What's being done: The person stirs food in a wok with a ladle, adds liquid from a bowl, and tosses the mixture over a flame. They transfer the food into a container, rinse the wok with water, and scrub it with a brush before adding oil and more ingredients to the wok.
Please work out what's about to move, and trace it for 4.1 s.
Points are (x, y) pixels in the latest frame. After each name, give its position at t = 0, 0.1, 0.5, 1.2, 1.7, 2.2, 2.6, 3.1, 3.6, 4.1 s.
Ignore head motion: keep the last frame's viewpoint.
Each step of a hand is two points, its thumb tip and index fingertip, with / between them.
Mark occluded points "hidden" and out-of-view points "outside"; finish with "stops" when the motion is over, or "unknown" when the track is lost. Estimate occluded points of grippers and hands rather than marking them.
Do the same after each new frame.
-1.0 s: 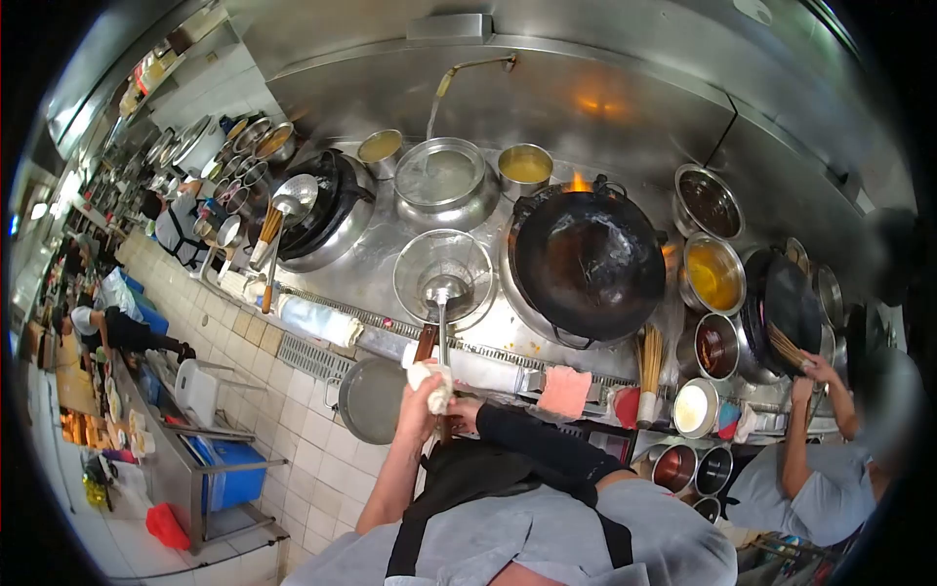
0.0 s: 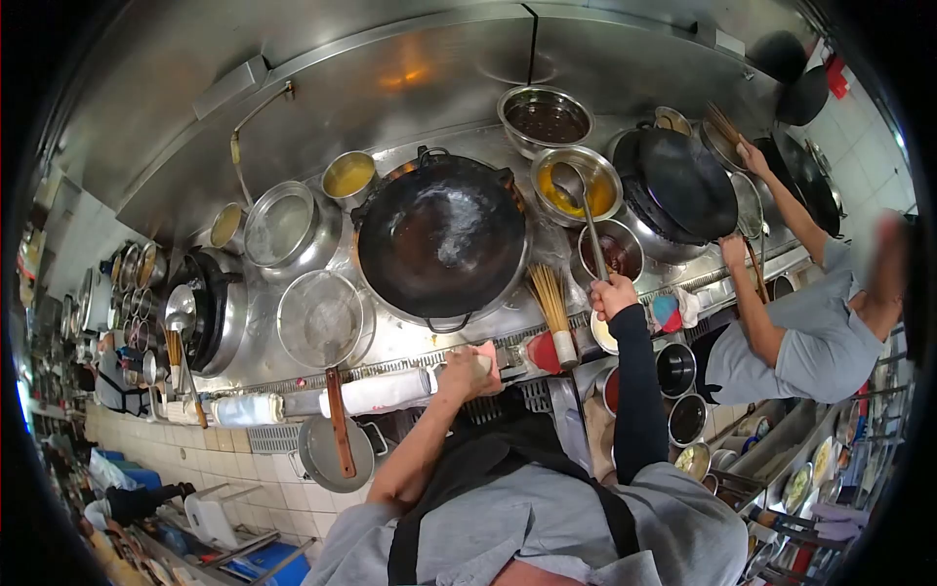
long steel ladle: (583, 217) (585, 214) (599, 212) (498, 263) (490, 257) (571, 388) (664, 554) outside outside outside
mesh strainer with wooden handle: (322, 322) (322, 322) (320, 322) (202, 167) (304, 317) (313, 315) stops
small steel spice bowl: hidden hidden hidden hidden hidden outside outside outside outside (676, 585)
left hand: (492, 379)/(473, 353) (464, 374)/(443, 354) (351, 436)/(346, 439) (220, 304)/(212, 304) (331, 427)/(332, 431) (373, 382)/(372, 374) (605, 508)/(610, 498) outside outside (668, 577)/(665, 574)
right hand: (595, 282)/(598, 288) (603, 280)/(602, 284) (620, 300)/(610, 300) (506, 373)/(515, 360) (475, 360)/(473, 362) (570, 555)/(569, 549) outside outside outside outside

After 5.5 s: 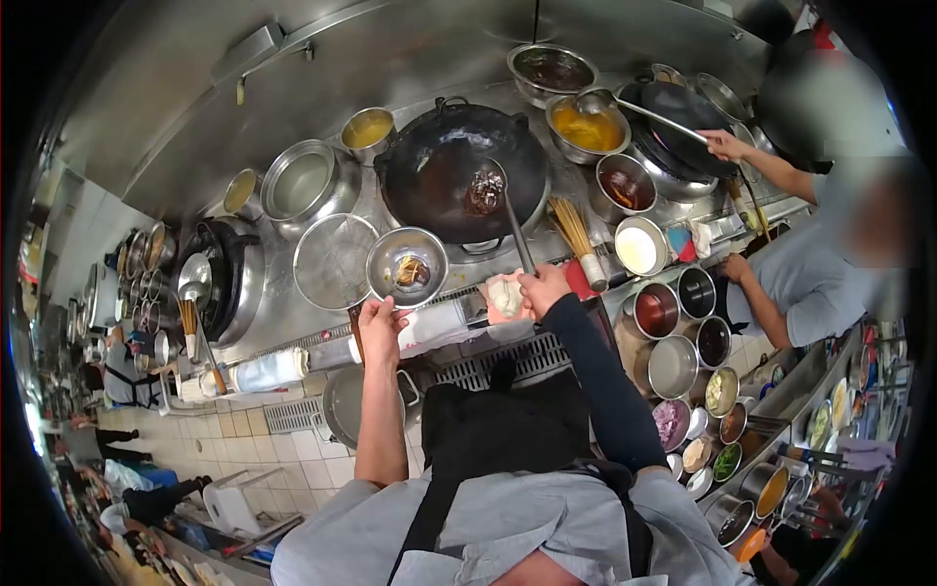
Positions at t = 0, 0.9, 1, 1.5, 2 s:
long steel ladle: (508, 212) (503, 185) (504, 190) (471, 211) (471, 211)
small steel spice bowl: (407, 267) (416, 167) (388, 151) (575, 262) (698, 382)
left hand: (389, 296)/(385, 304) (417, 175)/(413, 168) (383, 166)/(379, 158) (523, 279)/(522, 288) (665, 374)/(661, 378)
right hand: (522, 275)/(525, 281) (551, 256)/(550, 229) (546, 264)/(549, 237) (592, 341)/(598, 324) (718, 397)/(728, 385)

